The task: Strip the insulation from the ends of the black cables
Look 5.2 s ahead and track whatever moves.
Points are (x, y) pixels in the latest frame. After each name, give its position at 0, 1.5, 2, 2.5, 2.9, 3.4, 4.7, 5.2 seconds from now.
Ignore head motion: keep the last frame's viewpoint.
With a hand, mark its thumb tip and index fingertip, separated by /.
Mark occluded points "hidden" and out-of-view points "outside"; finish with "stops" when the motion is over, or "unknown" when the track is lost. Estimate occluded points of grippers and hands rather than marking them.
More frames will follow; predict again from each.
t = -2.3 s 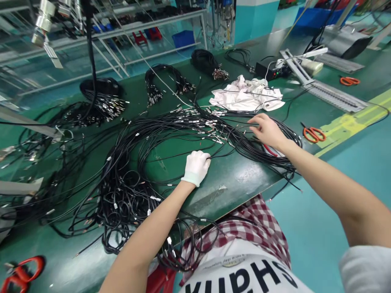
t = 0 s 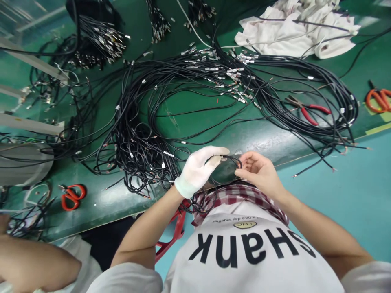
red-handled pliers: (308, 110) (308, 110) (308, 110) (308, 110) (308, 110) (310, 106) (268, 174) (270, 185)
single black cable: (231, 158) (243, 148) (223, 141) (269, 172) (259, 162) hidden (248, 177) (247, 183)
left hand: (220, 157)/(227, 153) (214, 143)/(214, 142) (155, 144)/(160, 136) (170, 157)/(174, 145) (273, 167)/(265, 170) unknown

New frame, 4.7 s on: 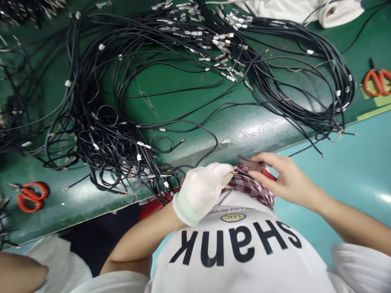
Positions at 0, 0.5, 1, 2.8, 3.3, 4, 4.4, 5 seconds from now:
red-handled pliers: (257, 166) (258, 179) (255, 181) hidden hidden (264, 205) (278, 183) (256, 192)
single black cable: (235, 170) (233, 177) (232, 179) hidden hidden (233, 204) (233, 170) (229, 193)
left hand: (230, 173)/(232, 172) (225, 180)/(230, 181) (225, 183)/(228, 185) unknown
right hand: (251, 176)/(249, 169) (261, 181)/(252, 172) (262, 180)/(253, 173) unknown

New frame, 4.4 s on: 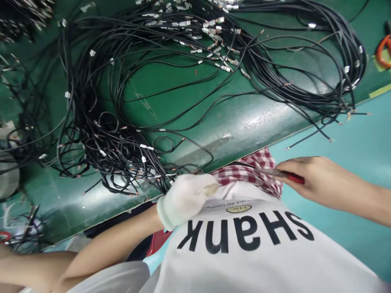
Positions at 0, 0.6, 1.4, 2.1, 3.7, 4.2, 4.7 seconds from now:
red-handled pliers: (282, 174) (260, 185) (254, 186) (254, 186) hidden hidden hidden
single black cable: (235, 165) (233, 188) (232, 189) (231, 190) (251, 181) (241, 148) (217, 132)
left hand: (217, 184)/(213, 196) (227, 188)/(223, 201) (228, 190)/(227, 202) (227, 191)/(227, 202) (210, 174)/(204, 188) (157, 146)/(156, 151) (177, 143)/(178, 135)
right hand: (279, 180)/(274, 180) (260, 183)/(254, 181) (260, 181)/(255, 179) (260, 183)/(252, 180) unknown

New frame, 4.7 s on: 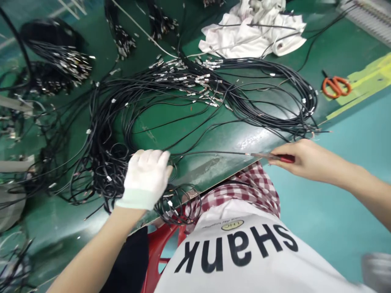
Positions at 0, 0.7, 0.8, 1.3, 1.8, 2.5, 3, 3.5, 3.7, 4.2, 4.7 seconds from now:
red-handled pliers: hidden (288, 81) (280, 85) (303, 72) stops
single black cable: (208, 153) (225, 142) (225, 142) (231, 146) (232, 148) (233, 149) (236, 121) (230, 94) (226, 95) (222, 103) hidden
left hand: (174, 165)/(176, 158) (228, 144)/(230, 148) (228, 144)/(230, 149) (229, 149)/(233, 151) (227, 151)/(230, 152) (231, 152)/(234, 151) (212, 136)/(213, 126) (210, 117)/(208, 113) (210, 116)/(209, 114) (210, 120)/(209, 116) (219, 136)/(225, 137)

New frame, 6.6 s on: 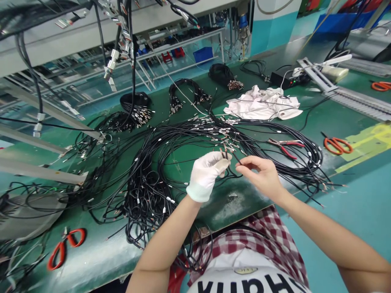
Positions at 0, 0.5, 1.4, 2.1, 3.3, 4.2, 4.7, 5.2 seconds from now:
small bunch of black cables: (231, 163) (231, 163) (224, 167) (227, 170) (221, 148) (213, 157) (220, 156) (176, 197)
left hand: (231, 160)/(230, 159) (230, 160)/(228, 165) (222, 162)/(224, 170) (226, 165)/(227, 174) (200, 167)/(196, 173) (179, 172)/(175, 169) (172, 211)/(176, 204) (180, 197)/(178, 191)
right hand: (236, 169)/(238, 168) (233, 170)/(234, 169) (232, 175)/(230, 175) (232, 177)/(230, 177) (249, 126)/(251, 130) unknown

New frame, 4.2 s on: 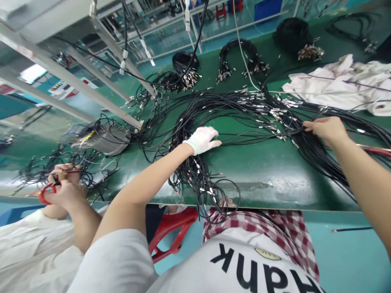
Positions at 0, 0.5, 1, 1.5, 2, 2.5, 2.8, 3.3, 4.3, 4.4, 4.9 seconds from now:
small bunch of black cables: (260, 137) (265, 139) (234, 162) (270, 184) (268, 184) (266, 178) (268, 182) (264, 179) hidden hidden hidden
single black cable: hidden hidden hidden hidden hidden hidden hidden (266, 165) (287, 181) (287, 181) (293, 193)
left hand: (220, 142)/(216, 137) (207, 174)/(211, 169) (243, 163)/(233, 158) (267, 187)/(259, 193) (264, 182)/(261, 186) (262, 177)/(262, 181) (262, 183)/(266, 181) (256, 169)/(258, 169) (275, 182)/(278, 173) (290, 187)/(291, 180) (290, 195)/(292, 197)

